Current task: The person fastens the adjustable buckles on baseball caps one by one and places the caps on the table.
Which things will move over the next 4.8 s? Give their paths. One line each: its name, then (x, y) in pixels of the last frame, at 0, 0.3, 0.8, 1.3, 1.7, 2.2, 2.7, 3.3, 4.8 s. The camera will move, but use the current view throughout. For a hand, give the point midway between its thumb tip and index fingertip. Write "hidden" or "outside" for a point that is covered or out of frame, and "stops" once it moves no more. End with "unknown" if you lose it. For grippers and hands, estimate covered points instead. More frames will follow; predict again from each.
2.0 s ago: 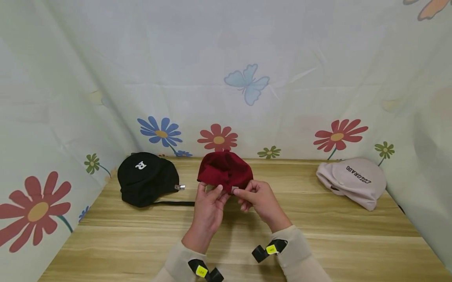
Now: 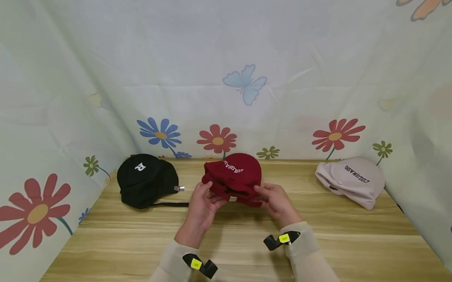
left hand: (208, 179) (204, 180) (212, 174) (214, 176) (217, 178) (217, 182) (216, 182) (212, 181) (159, 184)
right hand: (249, 187) (253, 184) (258, 183) (259, 174) (261, 179) (260, 182) (260, 183) (259, 181) (214, 160)

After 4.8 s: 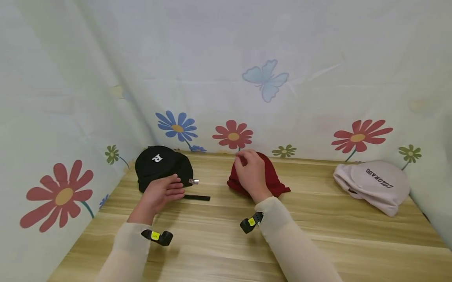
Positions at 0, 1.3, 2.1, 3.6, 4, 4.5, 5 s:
black baseball cap: (163, 168) (163, 168) (163, 170) (163, 169) (168, 168) (184, 163) (195, 156)
left hand: (176, 177) (148, 194) (148, 193) (147, 190) (152, 187) (167, 181) (176, 171)
right hand: (231, 155) (194, 173) (192, 183) (184, 176) (191, 172) (204, 164) (218, 163)

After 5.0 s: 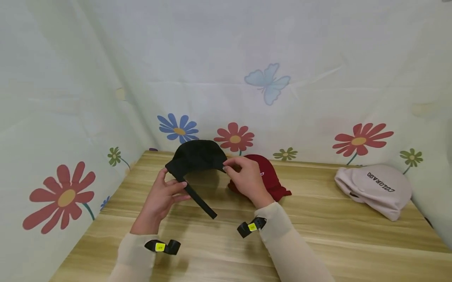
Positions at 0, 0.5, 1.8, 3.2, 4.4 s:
black baseball cap: (197, 158) (201, 156) (203, 155) (206, 157) (205, 165)
right hand: (219, 165) (220, 168) (219, 168) (219, 175) (219, 177)

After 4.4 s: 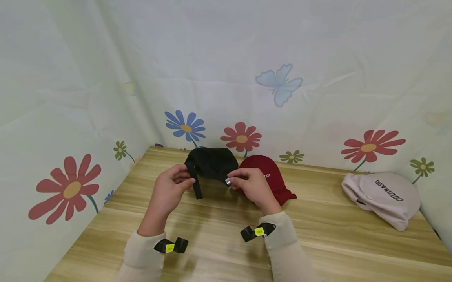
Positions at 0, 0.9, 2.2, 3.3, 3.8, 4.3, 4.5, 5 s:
right hand: (224, 177) (218, 175) (214, 176) stops

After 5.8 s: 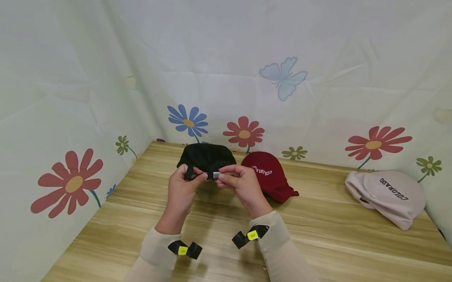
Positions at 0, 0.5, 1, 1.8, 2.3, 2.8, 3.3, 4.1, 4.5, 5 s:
left hand: (200, 173) (200, 174) (203, 174) (204, 173) (205, 174) (201, 166) (198, 165) (187, 162) (189, 160) (191, 161)

